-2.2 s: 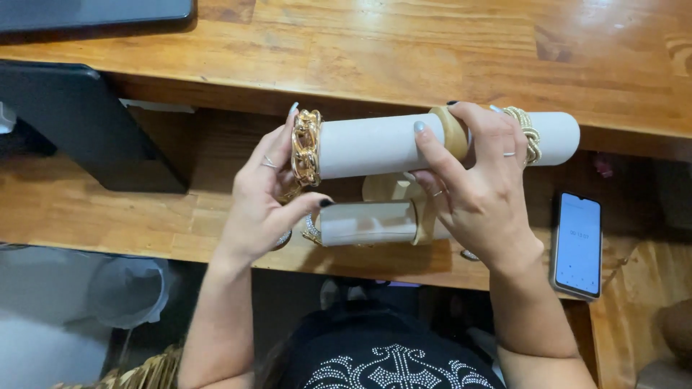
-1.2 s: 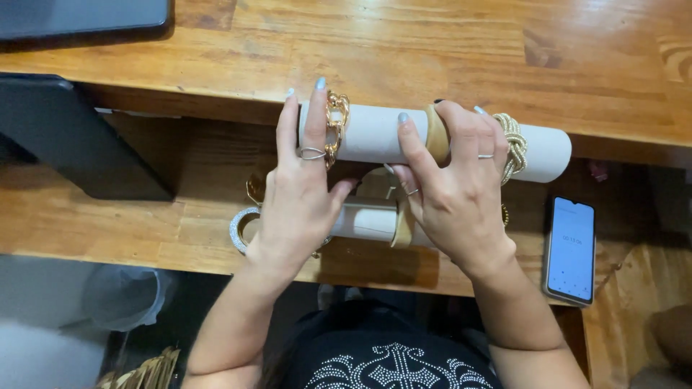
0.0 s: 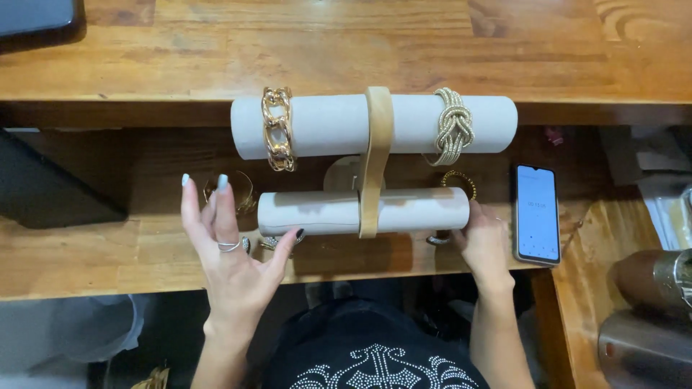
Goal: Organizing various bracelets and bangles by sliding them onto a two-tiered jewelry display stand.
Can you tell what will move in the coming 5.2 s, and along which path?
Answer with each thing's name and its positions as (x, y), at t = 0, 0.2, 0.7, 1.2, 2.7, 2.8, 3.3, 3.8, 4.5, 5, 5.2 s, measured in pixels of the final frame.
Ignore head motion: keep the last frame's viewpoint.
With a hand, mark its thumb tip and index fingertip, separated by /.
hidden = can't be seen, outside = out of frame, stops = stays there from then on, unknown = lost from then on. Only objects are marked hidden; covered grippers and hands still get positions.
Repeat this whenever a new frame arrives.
silver rhinestone open cuff: (440, 238) (446, 239) (455, 211) (456, 210) (570, 159) (543, 154) (533, 145) (510, 130) (507, 125) stops
left hand: (294, 231)/(226, 188) (310, 245)/(260, 194) (307, 240)/(289, 207) (304, 240)/(287, 206) (301, 236)/(289, 200) (302, 236)/(287, 202) (301, 235)/(287, 200) (304, 234)/(289, 196) stops
right hand: (457, 229)/(465, 212) (466, 227)/(471, 215) (455, 226)/(465, 216) (453, 236)/(480, 193) (516, 220)/(590, 104) (498, 215)/(549, 97) (508, 199)/(545, 93) (504, 182)/(516, 89) (537, 181)/(551, 102) (446, 224)/(446, 205) (478, 213)/(476, 210)

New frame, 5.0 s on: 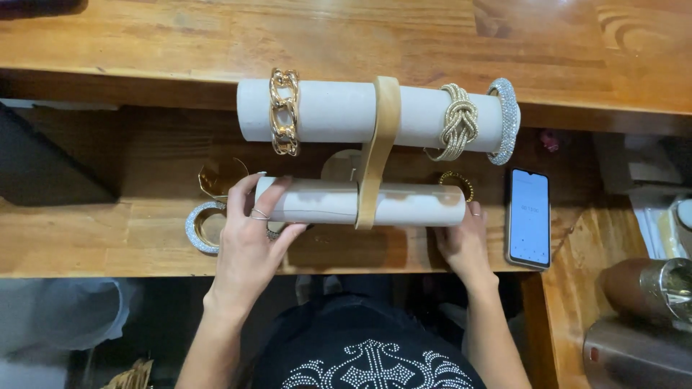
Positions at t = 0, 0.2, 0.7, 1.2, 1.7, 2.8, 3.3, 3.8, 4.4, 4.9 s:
narrow crystal bracelet: hidden (467, 200) (453, 206) (398, 204) stops
wide rhinestone band bracelet: hidden hidden hidden hidden (259, 225) (244, 213) (254, 209) (274, 202) (348, 205) (342, 205)
left hand: (301, 226)/(286, 182) (301, 227)/(286, 181) (304, 224)/(290, 179) (306, 224)/(292, 179) (303, 235)/(239, 164) (259, 224)/(232, 210) (255, 228)/(241, 203) (276, 228)/(267, 174) (345, 238)/(340, 171) (271, 252)/(260, 235)
right hand: (441, 223)/(441, 204) (473, 212)/(471, 209) (445, 228)/(474, 171) (413, 223)/(399, 171) (448, 234)/(472, 212) (387, 231)/(395, 195) (388, 229)/(392, 200) (387, 228)/(390, 202) (389, 228)/(391, 202) (399, 234)/(400, 199)

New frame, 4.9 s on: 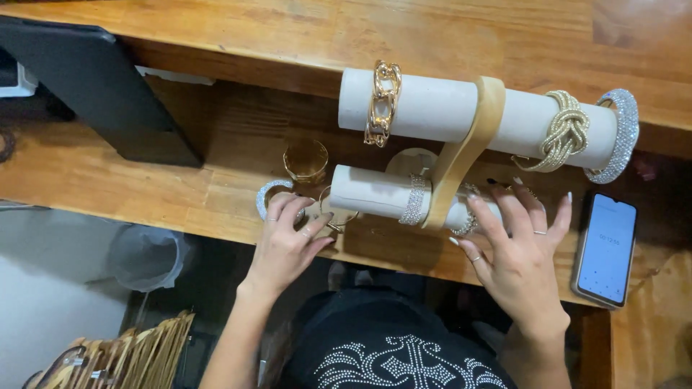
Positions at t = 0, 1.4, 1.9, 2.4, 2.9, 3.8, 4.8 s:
thin gold bow bangle: (337, 211) (332, 187) (333, 189) (334, 193) (351, 200) (389, 207) (389, 207)
gold beaded bracelet: (526, 196) (526, 196) (541, 214) (531, 226) (523, 220) stops
wide hammered gold cuff: (306, 161) (306, 161) (306, 161) (306, 161) (306, 161) (306, 161) (276, 130)
left hand: (331, 233)/(325, 216) (337, 204)/(326, 195) (338, 201)/(323, 179) (337, 203)/(322, 178) (360, 208)/(329, 164) (321, 205)/(307, 144) (256, 153)/(263, 149)
right hand: (463, 239)/(472, 202) (546, 229)/(548, 216) (548, 224)/(549, 224) (531, 249)/(547, 228) (506, 243)/(544, 187) (589, 250)/(579, 194) (579, 246)/(597, 236)

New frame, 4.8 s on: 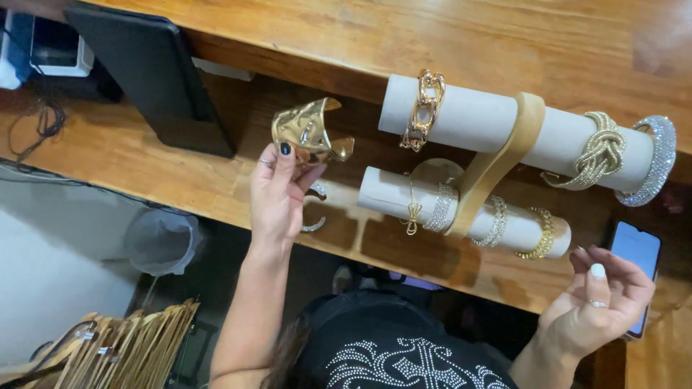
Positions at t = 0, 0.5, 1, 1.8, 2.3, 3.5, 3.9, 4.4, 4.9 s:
thick silver rhinestone cuff: (310, 209) (310, 209) (310, 209) (306, 208) (440, 280) (574, 246) (560, 238) (570, 239) (575, 238)
wide hammered gold cuff: (308, 132) (334, 184) (378, 193) (386, 198) (386, 198) (373, 201) (376, 199) (385, 201) (387, 202)
left hand: (288, 152)/(294, 149) (320, 192)/(305, 159) (353, 207)/(355, 164) (318, 232)/(288, 181) (440, 281)/(420, 329) (356, 221)/(345, 168) (360, 219)/(352, 174) (368, 220)/(360, 177) (369, 226)/(359, 170)
right hand: (597, 271)/(617, 263) (562, 263)/(586, 252) (541, 259)/(572, 234) (591, 283)/(627, 276) (560, 384)/(605, 358) (558, 284)/(591, 226) (559, 277)/(574, 218) (545, 280)/(578, 214) (533, 287)/(606, 218)

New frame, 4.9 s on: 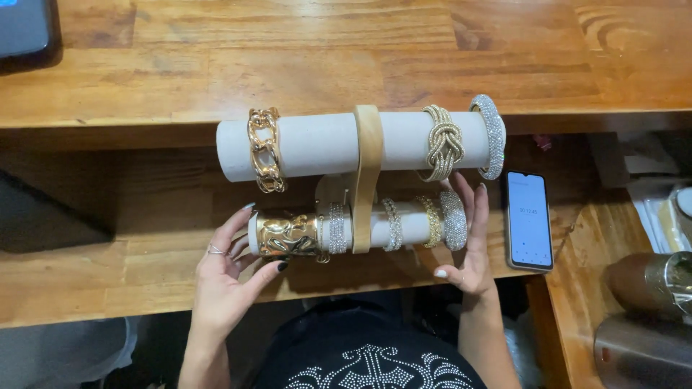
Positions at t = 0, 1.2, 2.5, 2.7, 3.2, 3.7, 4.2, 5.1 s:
gold chain-link bracelet: (266, 149) (273, 150) (221, 230) (229, 233) (219, 240) stops
silver rhinestone open cuff: (492, 136) (492, 136) (492, 136) (492, 136) (501, 133) (506, 138) (474, 197) hidden
left hand: (279, 264)/(250, 210) (295, 195)/(284, 104) (242, 241)/(203, 208) (251, 247)/(211, 214) (205, 215)/(153, 144) (259, 164)/(235, 106) (250, 168)/(215, 107) (287, 248)/(292, 214)
right hand: (442, 272)/(479, 188) (399, 203)/(423, 108) (421, 168)/(421, 109) (455, 187)/(475, 93) (489, 186)/(491, 91) (492, 189)/(483, 104) (471, 223)/(475, 176) (450, 252)/(481, 223)

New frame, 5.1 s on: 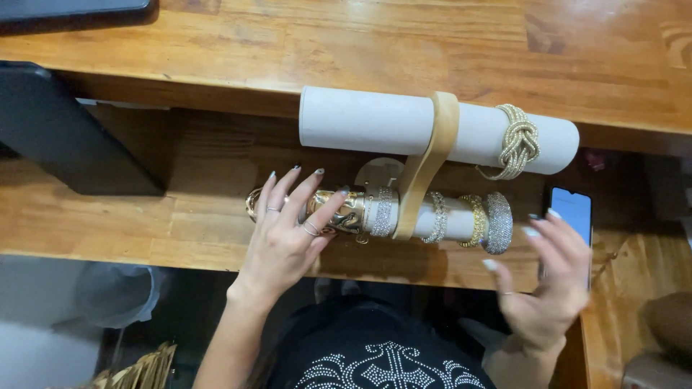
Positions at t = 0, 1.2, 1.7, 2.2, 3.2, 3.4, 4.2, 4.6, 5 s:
thick silver rhinestone cuff: (497, 223) hidden (497, 229) (502, 225) hidden hidden hidden (470, 248) (470, 248)
thin gold bow bangle: (363, 225) (363, 225) (363, 225) (341, 219) (291, 205) (274, 208) (261, 201) stops
gold beaded bracelet: (476, 220) (476, 220) (476, 220) (476, 220) (473, 237) (474, 238) (499, 229) (503, 225) hidden
wide hammered gold cuff: (338, 211) (218, 198) (229, 198) stops
left hand: (327, 229)/(340, 196) (236, 219)/(195, 199) (375, 254)/(361, 211) (366, 245)/(372, 202) (307, 228)/(283, 176) (279, 229)/(246, 179) (355, 231)/(345, 192) (349, 227)/(339, 192) (371, 248)/(349, 186)
right hand: (493, 257)/(532, 231) (434, 252)/(448, 209) (479, 260)/(483, 203) (487, 244)/(510, 197) (443, 251)/(461, 202) (448, 250)/(463, 204) (477, 250)/(497, 205) (478, 239)/(518, 208) (466, 261)/(537, 207)

